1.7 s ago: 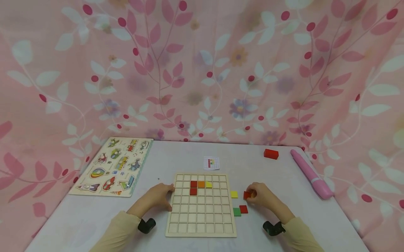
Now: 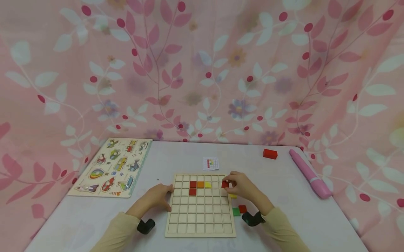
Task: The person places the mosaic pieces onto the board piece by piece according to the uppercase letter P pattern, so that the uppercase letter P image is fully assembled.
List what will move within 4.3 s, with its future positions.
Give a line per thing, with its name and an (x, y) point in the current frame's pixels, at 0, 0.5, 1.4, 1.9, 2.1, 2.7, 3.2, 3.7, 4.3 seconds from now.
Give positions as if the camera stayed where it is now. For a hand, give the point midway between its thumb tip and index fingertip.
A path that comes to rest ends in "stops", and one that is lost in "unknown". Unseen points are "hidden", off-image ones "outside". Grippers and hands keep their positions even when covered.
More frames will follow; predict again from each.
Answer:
red square mosaic tile: (225, 185) (214, 185) (199, 195) (196, 199) (195, 199) stops
right hand: (222, 187) (211, 187) (194, 199) (192, 201) (192, 202) (191, 202) (190, 201) (195, 195) (212, 186)

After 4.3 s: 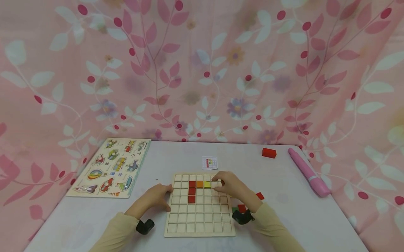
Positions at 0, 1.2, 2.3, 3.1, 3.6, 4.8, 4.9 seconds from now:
red square mosaic tile: (242, 208) (242, 208) (242, 208) (238, 201) (227, 193) (195, 206) (194, 207)
right hand: (211, 186) (239, 202) (238, 210) (234, 203) (221, 196) (191, 209) (190, 210)

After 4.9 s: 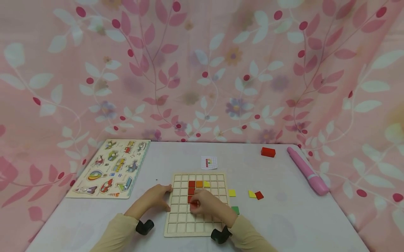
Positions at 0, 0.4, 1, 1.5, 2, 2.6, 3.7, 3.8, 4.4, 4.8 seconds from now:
right hand: (189, 209) (187, 211) (186, 211) (185, 211) (195, 202) (227, 190) (256, 187) (256, 188) (256, 195) (256, 198)

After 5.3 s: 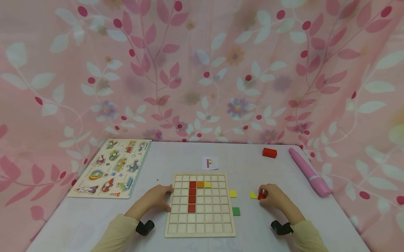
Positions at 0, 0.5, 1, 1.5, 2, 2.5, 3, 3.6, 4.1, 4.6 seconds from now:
red square mosaic tile: (261, 196) (258, 192) (247, 189) (234, 189) (217, 193) (199, 203) (192, 213) (191, 216) stops
right hand: (258, 199) (255, 194) (243, 191) (230, 192) (213, 196) (196, 206) (187, 216) (188, 218) (187, 218) (193, 209)

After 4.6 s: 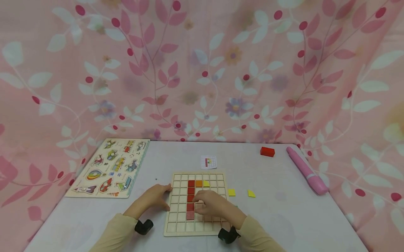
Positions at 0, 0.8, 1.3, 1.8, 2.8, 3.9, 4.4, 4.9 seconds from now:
green square mosaic tile: (235, 210) (235, 210) (235, 210) (235, 209) (234, 207) (218, 198) (209, 197) (202, 198)
right hand: (192, 208) (215, 200) (228, 205) (231, 212) (231, 210) (215, 200) (205, 199) (198, 200)

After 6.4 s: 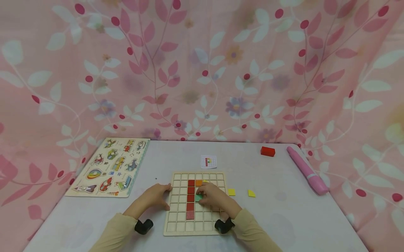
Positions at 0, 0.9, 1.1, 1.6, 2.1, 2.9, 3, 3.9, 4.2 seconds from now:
right hand: (196, 201) (201, 195) (207, 192) (225, 186) (241, 186) (249, 195) stops

